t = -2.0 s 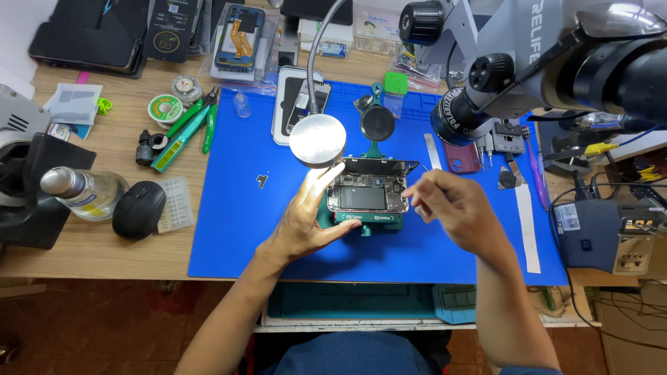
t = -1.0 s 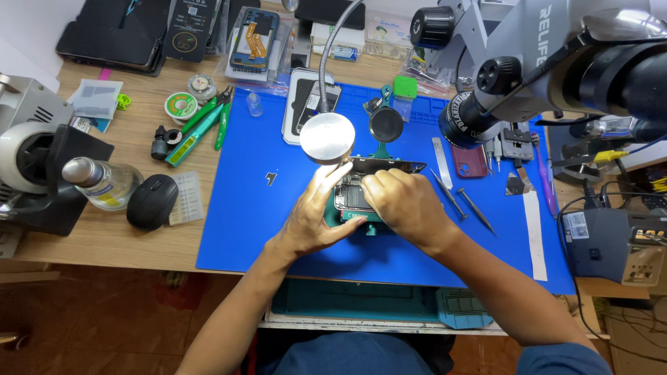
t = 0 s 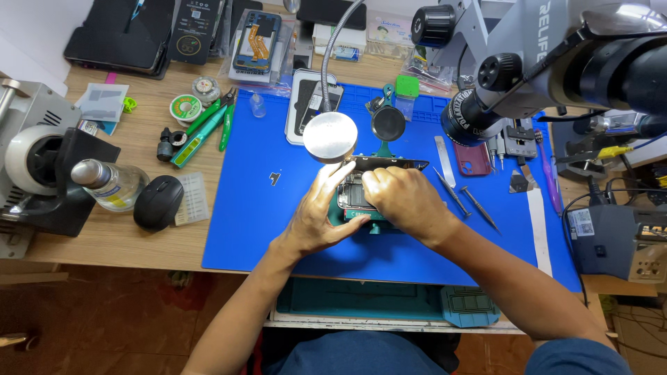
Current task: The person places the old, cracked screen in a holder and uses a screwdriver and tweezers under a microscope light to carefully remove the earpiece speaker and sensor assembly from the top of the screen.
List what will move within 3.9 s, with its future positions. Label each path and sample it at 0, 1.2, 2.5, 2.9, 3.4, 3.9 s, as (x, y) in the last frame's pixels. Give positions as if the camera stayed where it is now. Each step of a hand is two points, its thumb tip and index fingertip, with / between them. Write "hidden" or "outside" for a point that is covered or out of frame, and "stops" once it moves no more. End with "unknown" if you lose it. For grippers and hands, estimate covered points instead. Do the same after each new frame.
left hand: (370, 223)/(354, 171) (367, 225)/(351, 173) (361, 213)/(352, 172) (352, 193)/(351, 187) (365, 183)/(358, 190) (367, 186)/(362, 191)
right hand: (370, 189)/(378, 195) (374, 164)/(365, 178) (406, 177)/(408, 168) (422, 174)/(413, 160) stops

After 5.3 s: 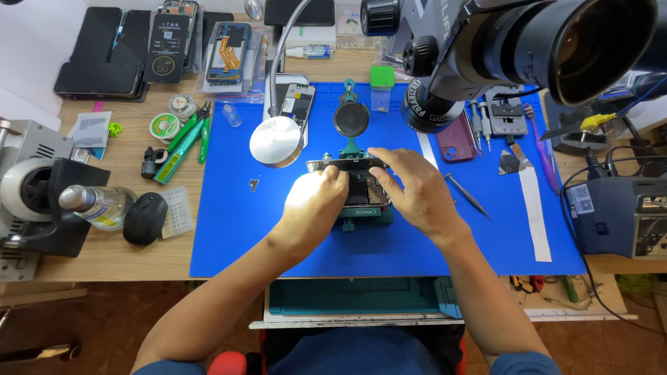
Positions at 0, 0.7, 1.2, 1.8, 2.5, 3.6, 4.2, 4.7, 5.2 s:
left hand: (328, 192)/(337, 194) (335, 188)/(334, 192) (329, 190)/(337, 189) (337, 188)/(338, 189) (330, 195)/(338, 187) (338, 187)/(339, 186) (328, 189)/(338, 187) (329, 195)/(341, 187) (340, 198)/(334, 191)
right hand: (374, 176)/(373, 157) (373, 174)/(370, 156) (378, 170)/(371, 155) stops

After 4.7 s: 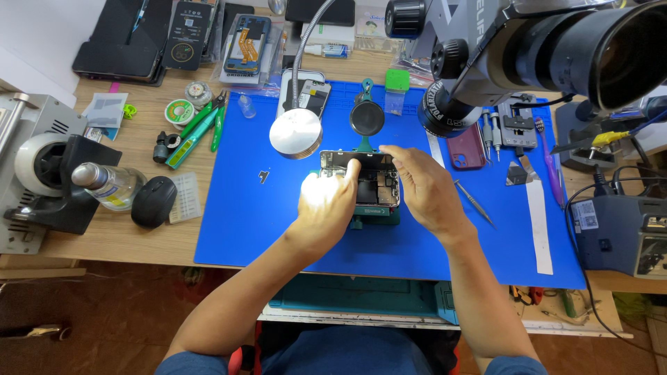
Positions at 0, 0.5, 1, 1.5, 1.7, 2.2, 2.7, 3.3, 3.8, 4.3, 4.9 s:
grey precision screwdriver: (474, 202) (474, 202) (474, 202) (474, 202) (459, 182) (476, 170) (428, 198) (425, 146) (411, 134) (394, 137) (389, 138)
left hand: (339, 191)/(352, 183) (351, 195)/(346, 187) (322, 175)/(315, 153) (325, 169)/(323, 154) (326, 166)/(325, 159) (328, 173)/(331, 163) (331, 178)/(329, 161) (333, 183)/(330, 162) stops
right hand: (397, 166)/(383, 153) (397, 167)/(382, 153) (398, 164)/(385, 151) (465, 194)/(470, 188) (462, 194)/(466, 193) (482, 186)/(490, 180) (422, 226)/(443, 202) (425, 182)/(455, 158) (414, 177)/(436, 153) (403, 176)/(419, 152) (402, 177)/(417, 152)

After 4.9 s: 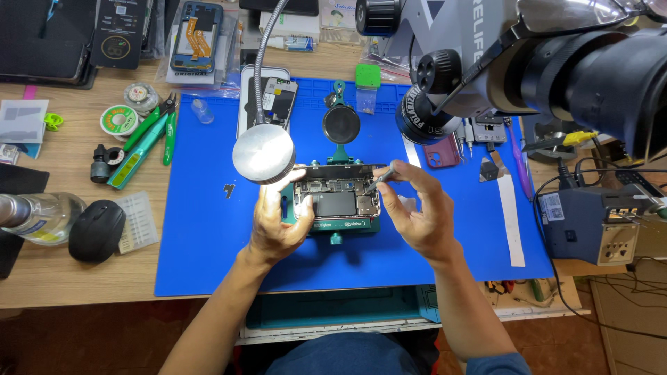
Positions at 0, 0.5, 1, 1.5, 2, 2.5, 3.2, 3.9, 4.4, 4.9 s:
grey precision screwdriver: (380, 179) (378, 182) (378, 183) (381, 181) (377, 187) (402, 194) (400, 189) (362, 195) (355, 192) (350, 189)
right hand: (383, 193)/(399, 168) (383, 193)/(397, 168) (384, 193)/(399, 170) (381, 191)/(399, 170) (383, 187)/(391, 170) (426, 184)/(451, 171) (424, 185)/(441, 172) (392, 189)/(408, 169) (386, 186)/(397, 167) (371, 173)/(374, 158)

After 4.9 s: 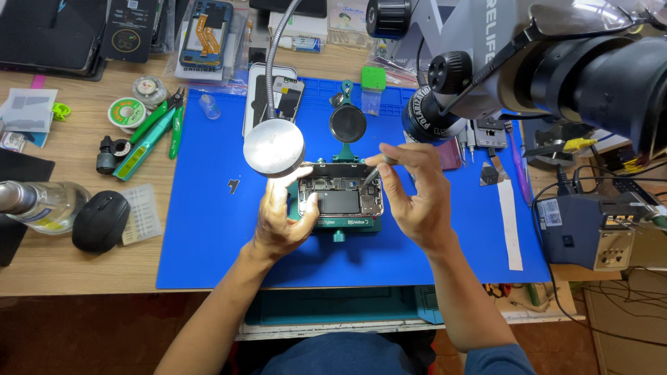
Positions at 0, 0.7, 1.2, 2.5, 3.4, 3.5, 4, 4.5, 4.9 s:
grey precision screwdriver: (374, 173) (376, 174) (382, 174) (362, 178) (361, 175) (362, 175) (377, 172) (414, 173) (396, 178)
left hand: (316, 200)/(311, 175) (316, 200)/(311, 175) (315, 200)/(312, 175) (323, 202)/(320, 192) (246, 198)/(246, 200) (243, 198)/(245, 200) (306, 211)/(301, 180) stops
right hand: (379, 170)/(382, 155) (384, 173)/(378, 154) (394, 178)/(393, 156) (375, 180)/(402, 160) (372, 177)/(399, 155) (372, 177)/(400, 155) (383, 178)/(410, 155) (415, 181)/(442, 162) (398, 188)/(419, 173)

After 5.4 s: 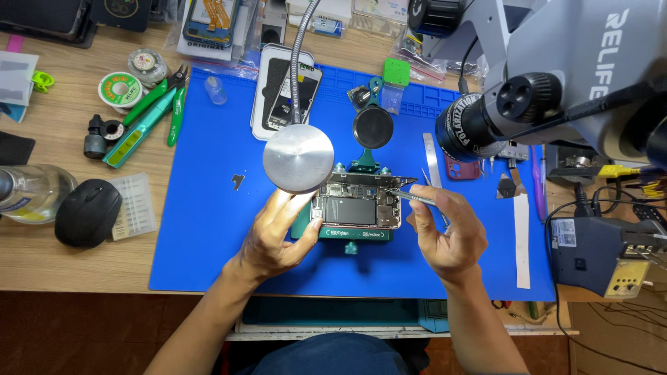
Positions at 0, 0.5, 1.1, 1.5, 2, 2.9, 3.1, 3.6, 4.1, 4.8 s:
grey precision screwdriver: (412, 197) (406, 194) (419, 197) (415, 195) (415, 196) (413, 211) (417, 207) (420, 204) (424, 204) (371, 207)
black phone screen: (369, 180) (370, 182) (367, 179) (367, 180) (366, 179) (368, 186) (367, 186) (370, 188) (369, 188) (355, 188)
left hand: (320, 225)/(317, 196) (320, 226)/(317, 198) (319, 225)/(317, 196) (319, 225)/(317, 197) (319, 224)/(317, 195) (321, 229)/(322, 194) (321, 229)/(322, 195) (325, 230)/(325, 195) (326, 235)/(327, 204) (329, 232)/(329, 230)
right hand: (415, 207)/(436, 198) (407, 203)/(421, 193) (426, 205)/(452, 181) (420, 204)/(443, 181) (420, 204)/(441, 181) (425, 200)/(425, 189) (431, 200)/(420, 182) (423, 200)/(441, 178) (434, 206)/(463, 182) (389, 207)/(414, 183)

